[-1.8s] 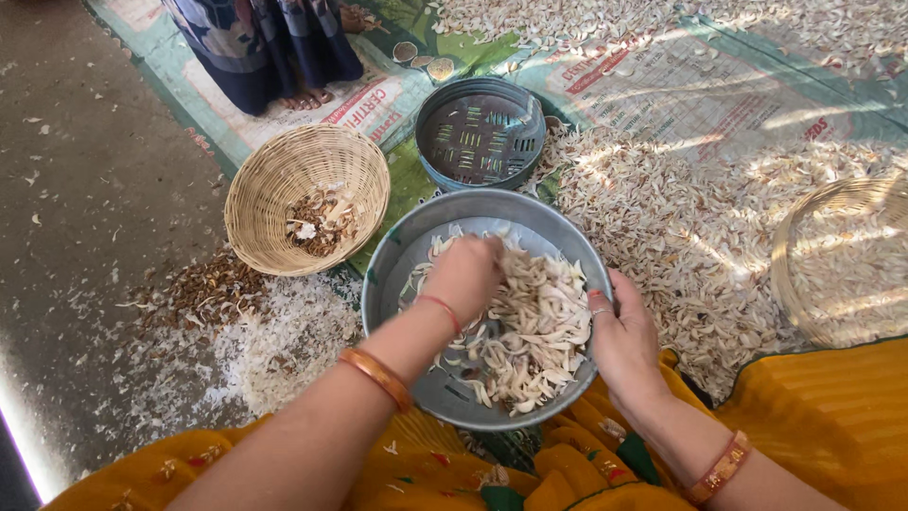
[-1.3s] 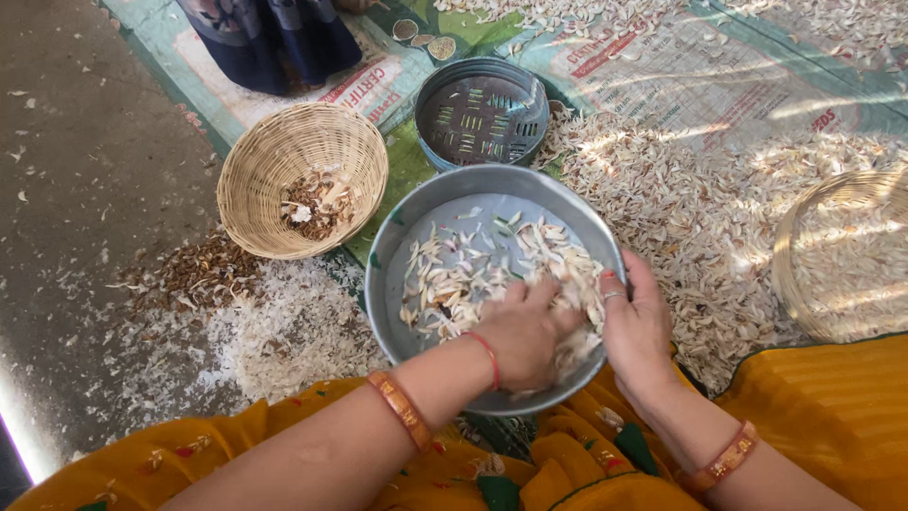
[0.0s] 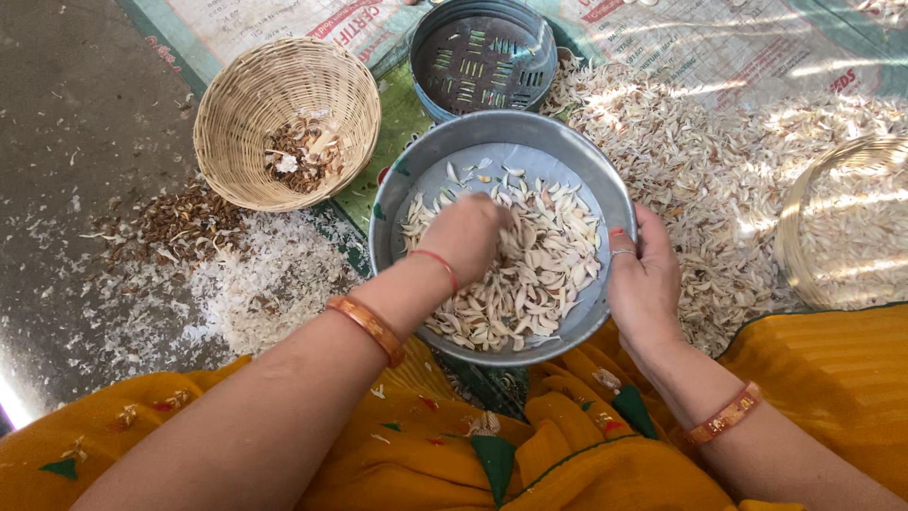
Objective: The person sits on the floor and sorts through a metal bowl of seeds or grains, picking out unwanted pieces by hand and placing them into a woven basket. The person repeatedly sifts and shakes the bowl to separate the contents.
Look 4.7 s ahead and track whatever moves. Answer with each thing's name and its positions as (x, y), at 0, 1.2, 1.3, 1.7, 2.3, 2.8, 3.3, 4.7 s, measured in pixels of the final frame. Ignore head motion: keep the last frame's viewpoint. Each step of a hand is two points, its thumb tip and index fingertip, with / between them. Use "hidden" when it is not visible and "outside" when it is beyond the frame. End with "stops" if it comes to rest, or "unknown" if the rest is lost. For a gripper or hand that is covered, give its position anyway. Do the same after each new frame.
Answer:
grey metal sieve bowl of seeds: (502, 237) (483, 254) (480, 251) (493, 245) (502, 236) (503, 237) (500, 240) (509, 232)
left hand: (492, 240)/(508, 227) (552, 310)/(572, 274) (529, 261)/(536, 227) (498, 155)/(495, 172) (466, 221)/(465, 212) (479, 210)/(469, 203) (491, 202)/(490, 198) (499, 210)/(495, 203)

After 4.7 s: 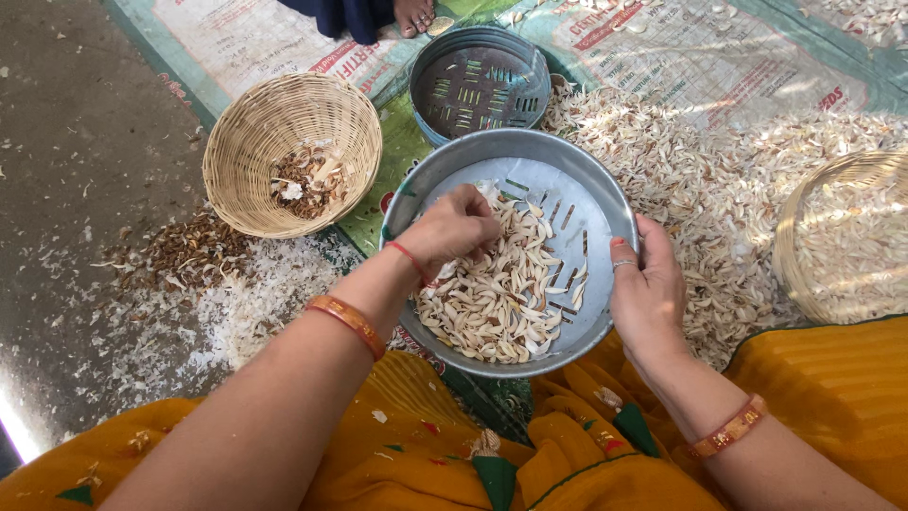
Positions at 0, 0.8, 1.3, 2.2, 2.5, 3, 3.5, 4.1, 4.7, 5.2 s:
left hand: (497, 230)/(493, 223) (529, 246)/(510, 241) (541, 248)/(543, 244) (544, 297)/(539, 286) (545, 290)/(535, 278) (452, 224)/(462, 221) (494, 209)/(476, 187) (544, 243)/(532, 233) (584, 314)/(584, 246) (513, 215)/(521, 208)

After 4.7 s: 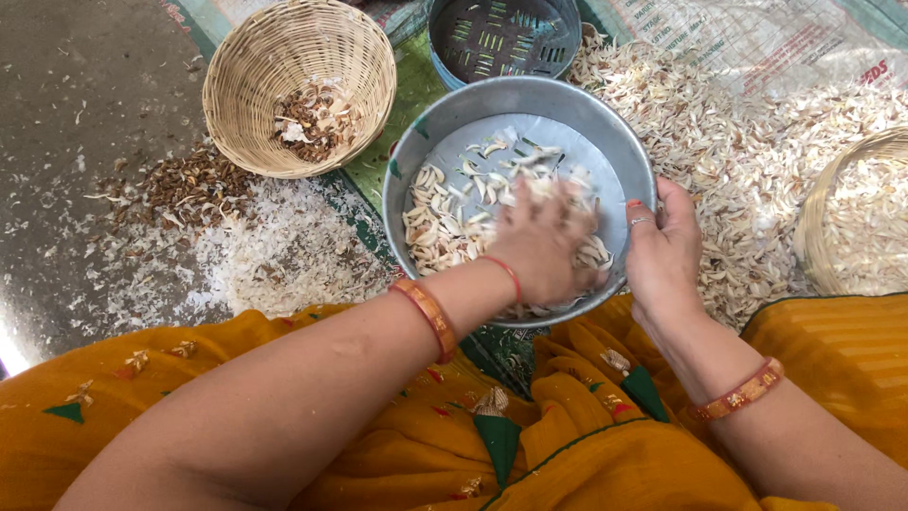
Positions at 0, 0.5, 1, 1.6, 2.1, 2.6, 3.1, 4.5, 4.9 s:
grey metal sieve bowl of seeds: (519, 202) (524, 198) (517, 201) (516, 201) (523, 201) (514, 207) (520, 201) (526, 195) (575, 183)
left hand: (593, 275)/(597, 209) (528, 173)/(536, 168) (561, 257)/(582, 216) (556, 188)/(525, 144) (514, 230)/(541, 211) (535, 156)/(537, 159) (535, 223)/(487, 168) (497, 181)/(523, 167) (468, 148)/(466, 143)
right hand: (632, 202)/(641, 177) (637, 201)/(643, 178) (630, 207)/(631, 190) (630, 205)/(634, 183) (634, 205)/(639, 184) (625, 210)/(630, 189) (629, 205)/(634, 185) (633, 203)/(637, 182) (664, 178)/(654, 169)

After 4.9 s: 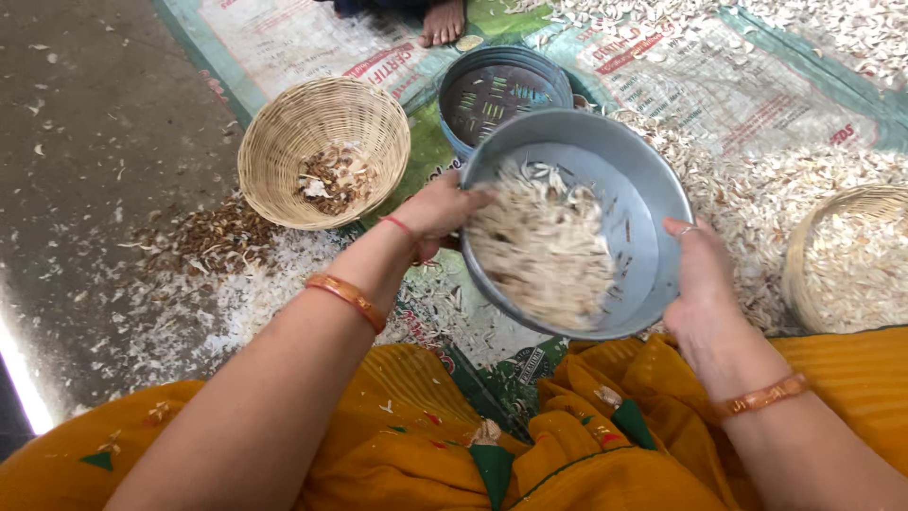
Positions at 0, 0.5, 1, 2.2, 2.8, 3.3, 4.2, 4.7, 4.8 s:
grey metal sieve bowl of seeds: (576, 223) (495, 215) (552, 212) (537, 226) (576, 259) (548, 223) (499, 262) (523, 264) (526, 264)
left hand: (475, 190)/(473, 184) (435, 181)/(434, 165) (462, 196)/(451, 170) (457, 193)/(459, 179) (477, 220)/(474, 205) (453, 201)/(452, 168) (571, 271)/(583, 241) (495, 187)/(508, 195) (504, 192)/(522, 198)
right hand: (659, 220)/(650, 210) (605, 232)/(597, 212) (643, 224)/(639, 195) (623, 242)/(614, 218) (637, 252)/(632, 229) (644, 247)/(665, 217) (597, 263)/(615, 229) (598, 271)/(616, 246) (594, 276)/(613, 256)

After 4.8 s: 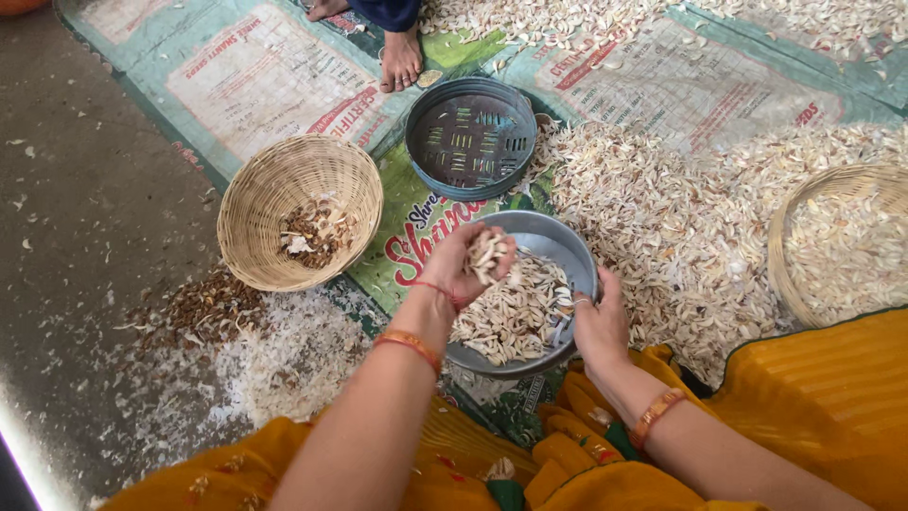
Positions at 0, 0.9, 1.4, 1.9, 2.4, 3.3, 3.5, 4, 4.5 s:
grey metal sieve bowl of seeds: (511, 292) (526, 281) stops
left hand: (479, 224)/(497, 228) (522, 212)/(551, 240) (499, 318)/(480, 276) (514, 288)/(517, 285) (502, 234)/(533, 238) (518, 242)/(526, 240) stops
right hand: (579, 295)/(596, 271) (574, 244)/(558, 231) (595, 256)/(590, 265) (589, 261)/(580, 260) (587, 257)/(577, 252) (575, 257)/(566, 257) (573, 259)/(565, 259) (569, 263)/(559, 264) (553, 262)/(547, 263)

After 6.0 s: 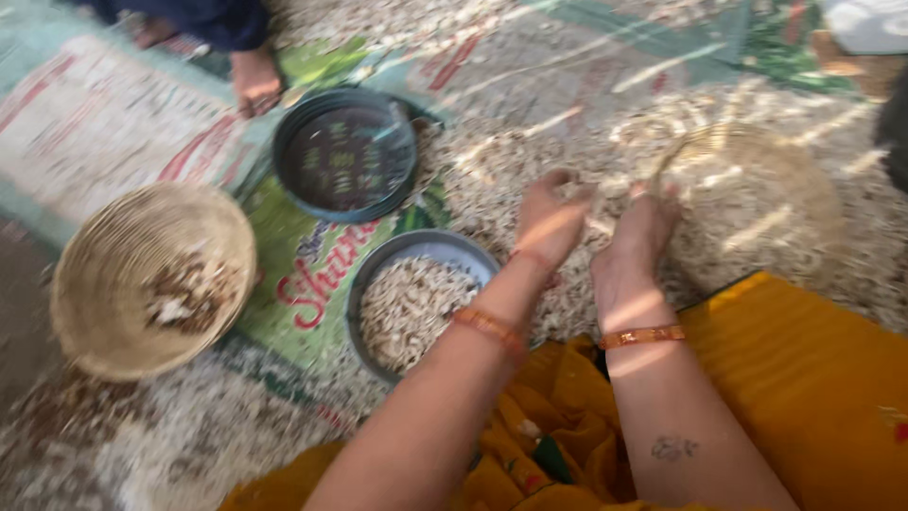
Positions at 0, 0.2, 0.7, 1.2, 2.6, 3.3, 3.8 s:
grey metal sieve bowl of seeds: (426, 307) (426, 307) (390, 278) (431, 279) (426, 282) (440, 300) (391, 297)
left hand: (593, 188)/(571, 177) (372, 306)/(329, 299) (328, 304)/(299, 263) (321, 332)/(280, 271) (326, 326)/(307, 285) (316, 314)/(314, 292) (243, 281)/(237, 249)
right hand: (641, 194)/(669, 191) (518, 275)/(526, 276) (466, 292)/(467, 262) (514, 285)/(523, 222) (513, 299)/(517, 250) (523, 294)/(532, 266) (507, 303)/(518, 268)

